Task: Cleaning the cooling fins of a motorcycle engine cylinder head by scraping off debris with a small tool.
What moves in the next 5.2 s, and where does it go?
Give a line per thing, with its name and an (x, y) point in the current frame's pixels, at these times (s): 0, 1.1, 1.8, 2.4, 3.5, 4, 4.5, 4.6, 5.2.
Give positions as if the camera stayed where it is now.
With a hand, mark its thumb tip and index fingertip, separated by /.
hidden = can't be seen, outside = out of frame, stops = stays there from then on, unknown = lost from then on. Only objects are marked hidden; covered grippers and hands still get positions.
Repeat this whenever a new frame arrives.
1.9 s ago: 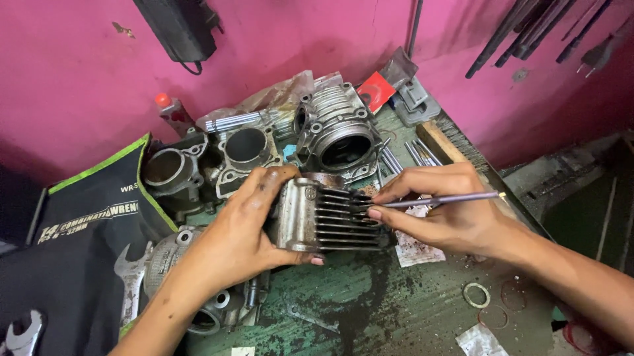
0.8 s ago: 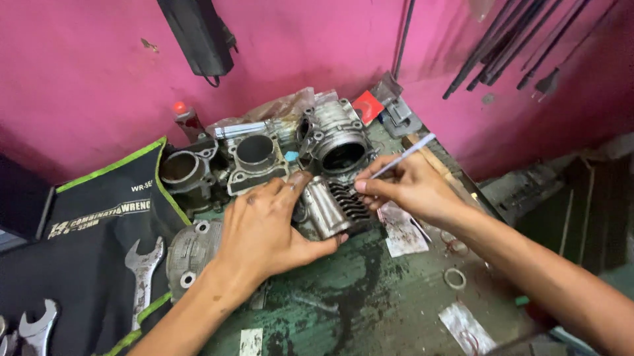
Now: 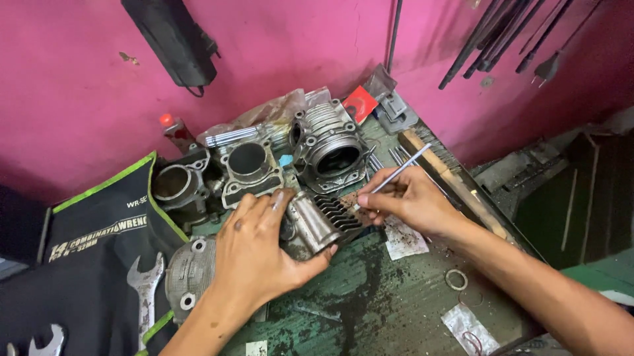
finned metal cylinder head: (317, 222) (307, 228) (299, 217) (302, 209) (317, 210) (320, 214) (324, 221) stops
thin metal scraping tool: (391, 176) (408, 169) (416, 185) (404, 181) (423, 188) (413, 179) (413, 161) (420, 159) (427, 168)
left hand: (333, 250)/(290, 192) (292, 220)/(297, 202) (336, 272)/(281, 174) (321, 242)/(265, 199) (325, 249)/(303, 182) (330, 250)/(308, 181) (334, 263)/(318, 187) stops
right hand: (358, 202)/(358, 200) (373, 192)/(373, 183) (362, 198)/(365, 190) (349, 192)/(351, 187) (372, 197)/(372, 194) (365, 190)/(367, 186) (367, 185)/(366, 178) (371, 178)/(372, 170) (375, 178)/(375, 171)

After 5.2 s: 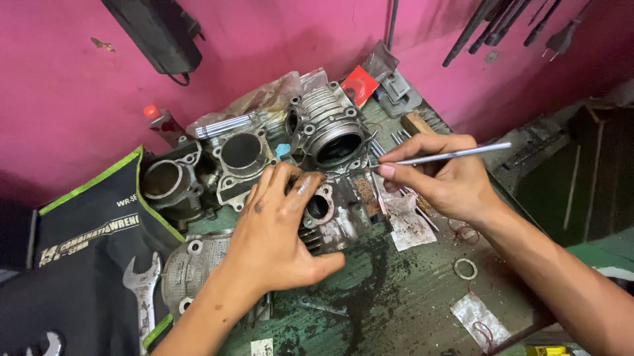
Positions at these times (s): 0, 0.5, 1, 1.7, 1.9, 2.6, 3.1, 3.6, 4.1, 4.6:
finned metal cylinder head: (328, 216) (326, 213) (328, 220) (324, 219) (324, 220) (315, 210) stops
thin metal scraping tool: (439, 157) (435, 159) (442, 162) (432, 164) (441, 159) (425, 159) (429, 158) (425, 155) (422, 164) (421, 174)
left hand: (337, 258)/(320, 178) (333, 258)/(317, 179) (320, 272)/(323, 181) (314, 264)/(324, 183) (319, 267)/(324, 181) (305, 250)/(315, 172) stops
right hand: (381, 169)/(381, 162) (383, 177)/(381, 168) (396, 191)/(396, 184) (383, 188)/(381, 178) (394, 188)/(391, 179) (378, 180)/(378, 175) (390, 184)/(384, 173) (375, 173)/(375, 166) (378, 190)/(376, 181) (372, 198)/(371, 187)

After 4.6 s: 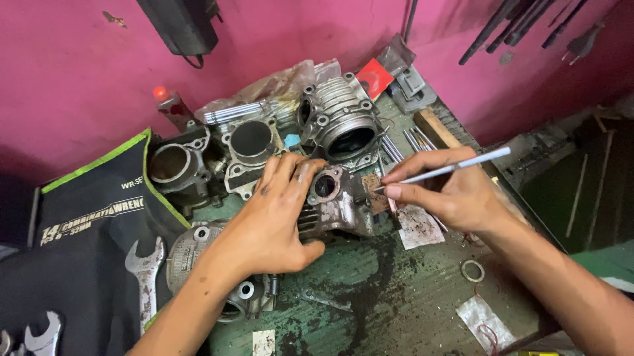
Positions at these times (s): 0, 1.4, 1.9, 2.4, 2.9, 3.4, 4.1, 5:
thin metal scraping tool: (440, 171) (454, 162) (442, 163) (443, 171) (454, 167) (450, 163) (437, 184) (435, 176)
right hand: (387, 193)/(385, 182) (397, 171)/(399, 161) (389, 181)/(386, 172) (389, 190)/(390, 180) (395, 178)/(395, 165) (391, 170)/(393, 160) (385, 202)/(383, 188) (383, 190)/(380, 177)

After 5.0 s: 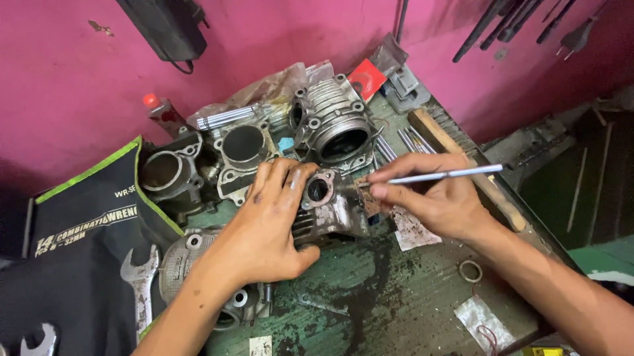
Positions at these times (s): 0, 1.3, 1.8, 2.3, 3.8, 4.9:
thin metal scraping tool: (426, 178) (444, 161) (438, 167) (431, 175) (432, 164) (442, 155)
right hand: (373, 193)/(371, 180) (385, 170)/(385, 158) (378, 174)/(377, 165) (381, 196)/(379, 185) (377, 181)/(376, 174) (389, 178)/(387, 170)

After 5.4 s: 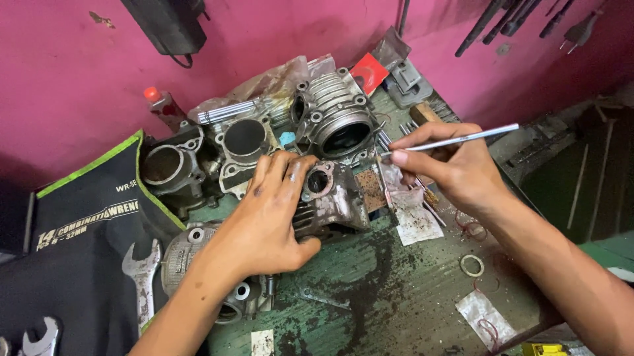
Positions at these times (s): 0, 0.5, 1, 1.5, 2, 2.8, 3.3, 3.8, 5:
thin metal scraping tool: (448, 142) (441, 151) (437, 151) (434, 146) (429, 149) (426, 151) (423, 154) (426, 153) (426, 160)
right hand: (390, 159)/(391, 153) (381, 165)/(379, 156) (386, 176)/(385, 169) (390, 171)/(385, 165) (380, 166)/(378, 159) (379, 170)/(377, 165) (380, 176)/(377, 171) (380, 173)/(378, 171) (380, 184)/(384, 180)

